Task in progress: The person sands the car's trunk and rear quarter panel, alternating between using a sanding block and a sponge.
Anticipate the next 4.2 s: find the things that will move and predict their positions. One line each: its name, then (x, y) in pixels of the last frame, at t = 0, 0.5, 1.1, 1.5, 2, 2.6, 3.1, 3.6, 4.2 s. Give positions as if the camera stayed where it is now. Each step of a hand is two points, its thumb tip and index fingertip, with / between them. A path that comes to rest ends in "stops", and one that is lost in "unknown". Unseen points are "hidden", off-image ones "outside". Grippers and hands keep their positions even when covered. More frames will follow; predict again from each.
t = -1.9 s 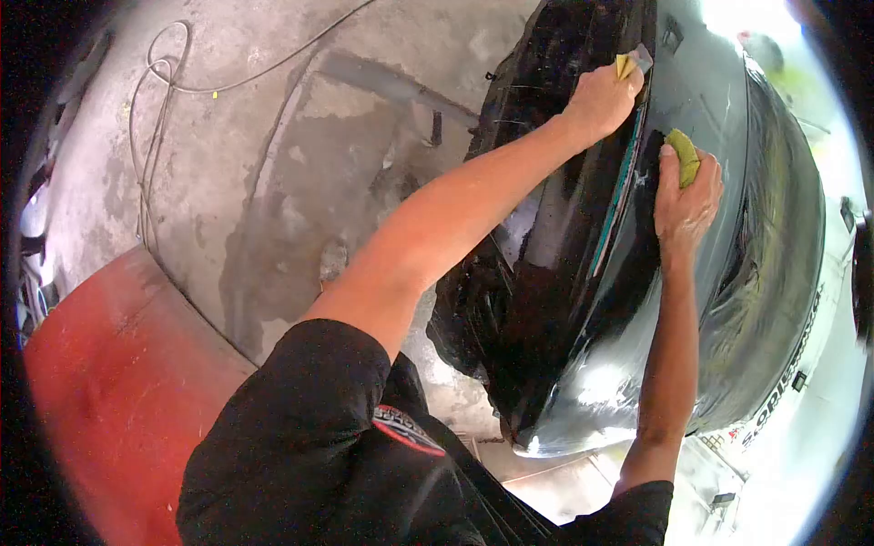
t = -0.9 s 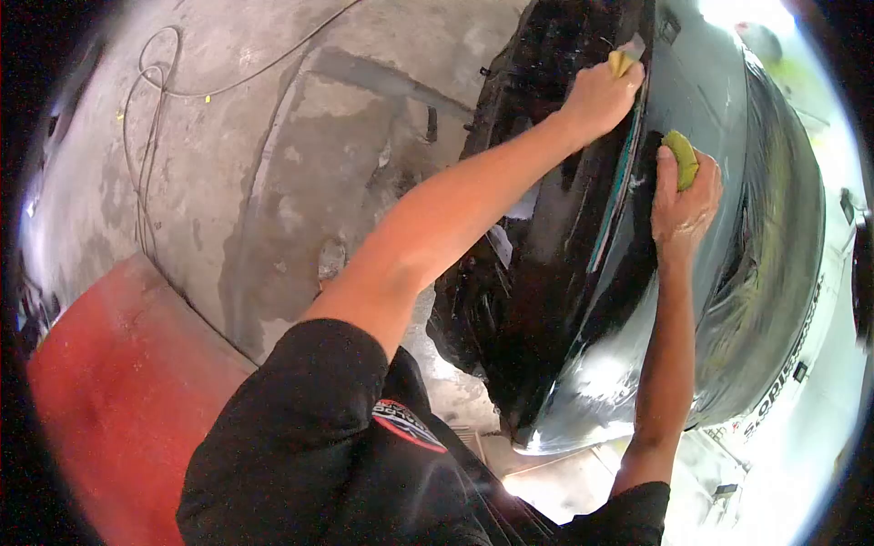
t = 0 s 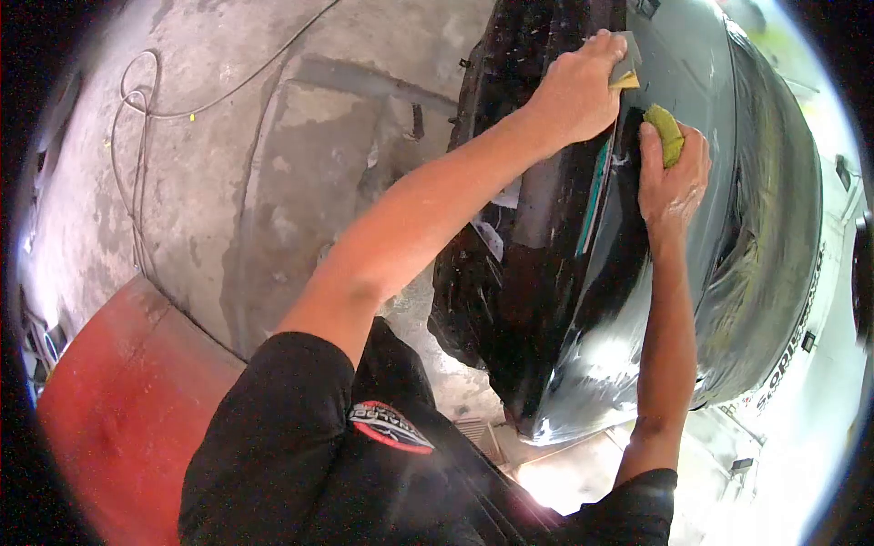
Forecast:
grey sandpaper on yellow sanding pad: (624, 61) (639, 69) (562, 135) (557, 111) (572, 109) (568, 113) (550, 180) (546, 232) (574, 144)
left hand: (616, 79)/(621, 37) (627, 86)/(634, 45) (549, 160)/(561, 124) (550, 136)/(558, 98) (568, 134)/(562, 95) (559, 132)/(562, 101) (534, 207)/(545, 166) (526, 257)/(548, 214) (565, 172)/(570, 131)

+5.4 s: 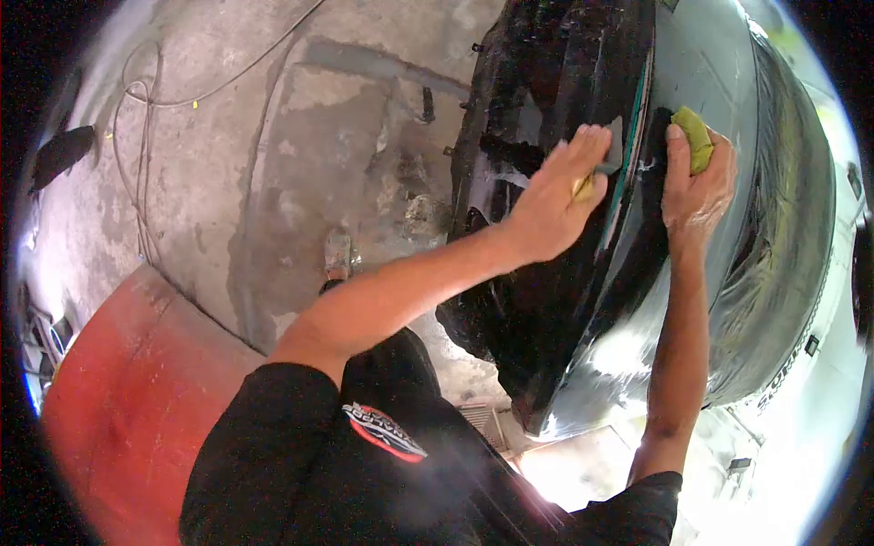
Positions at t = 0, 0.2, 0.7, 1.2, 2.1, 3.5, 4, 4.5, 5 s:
grey sandpaper on yellow sanding pad: (604, 153) (622, 39) (588, 59) (589, 79) (583, 149) (624, 89) (643, 153) (650, 196) (635, 261)
left hand: (605, 163)/(606, 136) (623, 63)/(623, 48) (587, 80)/(585, 58) (579, 100)/(581, 73) (562, 175)/(575, 128) (625, 122)/(618, 90) (627, 176)/(650, 119) (612, 215)/(655, 173) (604, 278)/(639, 241)

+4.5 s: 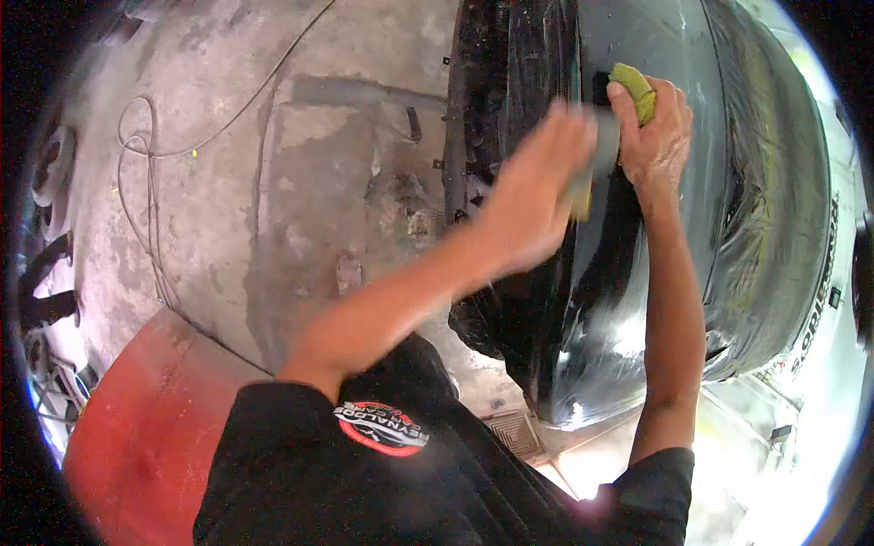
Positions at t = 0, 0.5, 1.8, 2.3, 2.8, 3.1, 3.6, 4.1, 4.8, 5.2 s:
grey sandpaper on yellow sanding pad: (595, 153) (593, 217) (591, 27) outside (517, 98) (458, 192) (414, 313) (423, 333) (541, 211) (550, 168)
yellow-green sponge cloth: (634, 91) (637, 94) (636, 90) (614, 15) (621, 44) (621, 44) (621, 44) (621, 44) (658, 199) (628, 309)
left hand: (564, 180)/(593, 130) (567, 240)/(591, 196) (573, 39)/(580, 20) outside (522, 110)/(532, 107) (444, 168)/(468, 181) (406, 287)/(434, 287) (478, 256)/(531, 252) (649, 189)/(656, 189) (617, 309)/(624, 314)
right hand: (614, 88)/(638, 80) (625, 83)/(651, 80) (633, 88)/(659, 80) (588, 10)/(627, 1) (509, 136)/(597, 120) (436, 214)/(450, 231) (377, 350)/(451, 309) (399, 353)/(413, 335) (572, 207)/(541, 251) (573, 155)/(541, 212)

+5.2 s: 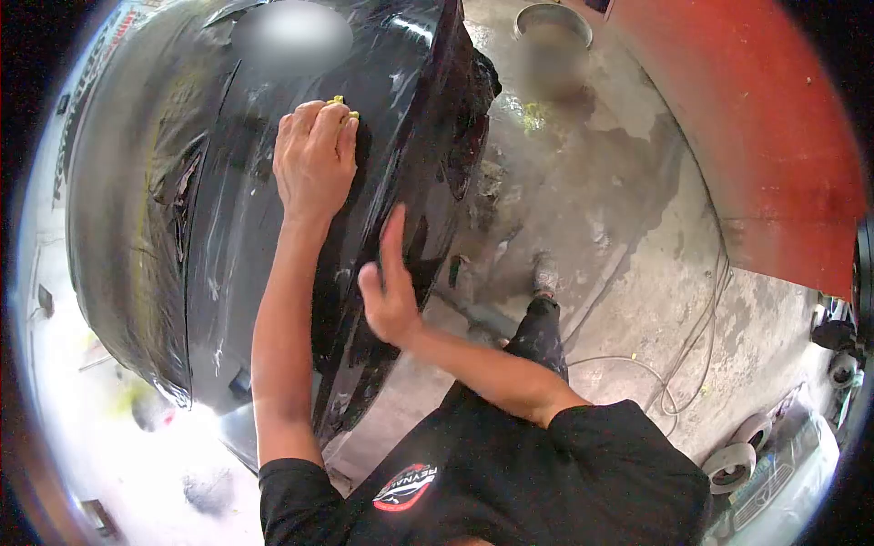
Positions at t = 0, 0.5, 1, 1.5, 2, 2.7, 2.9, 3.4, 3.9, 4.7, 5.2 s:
grey sandpaper on yellow sanding pad: (384, 253) (400, 221) (424, 153) (451, 81) (461, 36) (438, 111) (466, 36) (396, 224) (417, 149) (460, 32) (476, 23)
yellow-green sponge cloth: (337, 109) (361, 83) (384, 60) stops
left hand: (352, 117)/(345, 110) (408, 55)/(387, 54) (411, 51)/(394, 49) (409, 48)/(396, 44) (412, 46)/(400, 40) (414, 43)/(400, 38) (412, 45)/(398, 40) (418, 51)/(399, 44) (411, 50)/(392, 46) (410, 46)/(400, 41) unknown
right hand: (364, 263)/(399, 212) (378, 260)/(409, 208) (408, 184)/(436, 141) (436, 108)/(459, 77) (455, 43)/(464, 35) (424, 141)/(444, 102) (460, 42)/(467, 38) (384, 264)/(407, 214) unknown

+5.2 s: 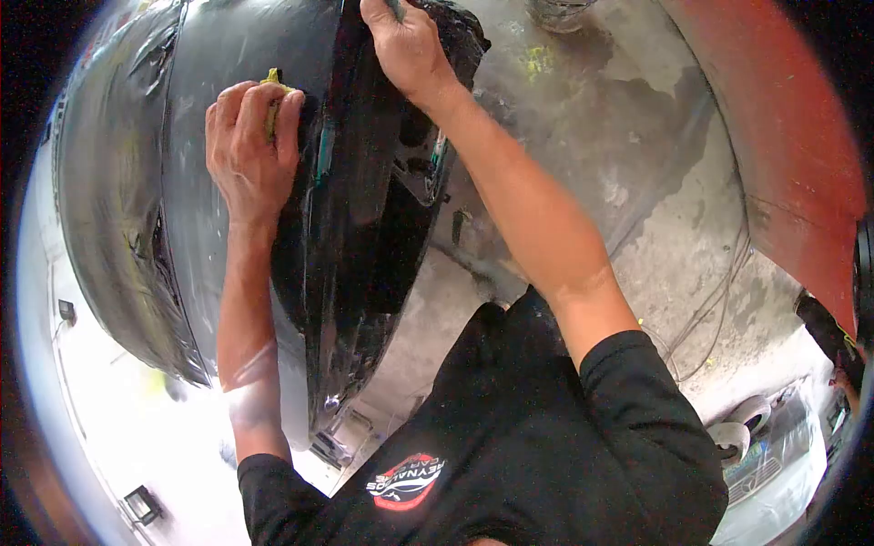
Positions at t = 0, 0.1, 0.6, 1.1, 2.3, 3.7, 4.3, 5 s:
grey sandpaper on yellow sanding pad: (395, 10) (385, 27) (369, 36) (391, 15) (344, 268) (330, 300) (362, 81) (370, 18)
yellow-green sponge cloth: (273, 102) (274, 102) (273, 101) (272, 103) (278, 117) (275, 126) (274, 113) (295, 22)
right hand: outside (359, 30)/(371, 12) (358, 41)/(375, 16) (361, 11)/outside (344, 298)/(353, 247) (323, 314)/(335, 264) (346, 97)/(364, 60) (355, 33)/outside

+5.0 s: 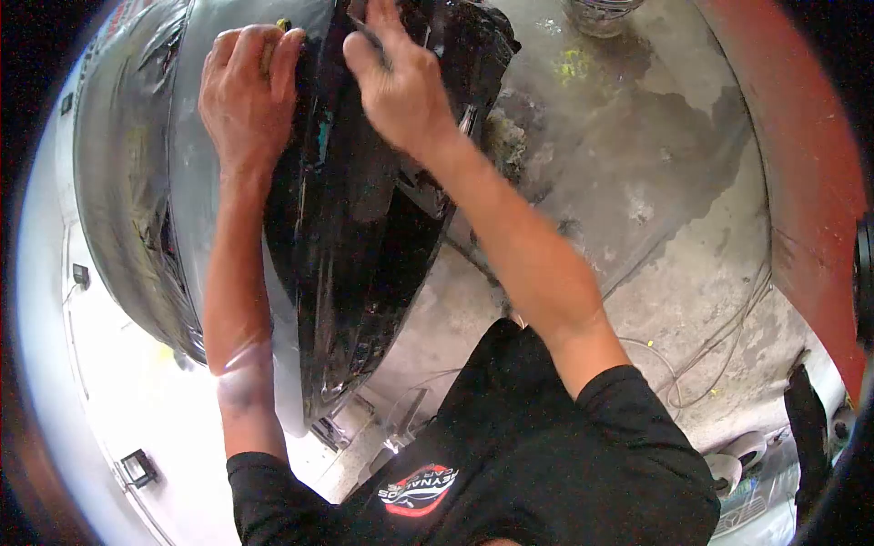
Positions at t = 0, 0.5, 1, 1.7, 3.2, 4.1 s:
grey sandpaper on yellow sanding pad: (363, 27) (353, 37) (373, 6) (386, 43) (353, 41) (301, 32)
yellow-green sponge cloth: (277, 37) (272, 46) (274, 46) (271, 48) (269, 46) (255, 27)
left hand: (297, 32)/(278, 35) (302, 27)/(282, 33) (303, 27)/(284, 31) (301, 27)/(284, 31) (295, 29)/(285, 30) (270, 31)/(258, 34)
right hand: (343, 48)/outside (347, 74)/(367, 25) (368, 27)/outside (384, 82)/(399, 23) (347, 90)/(366, 14) (298, 58)/(322, 4)

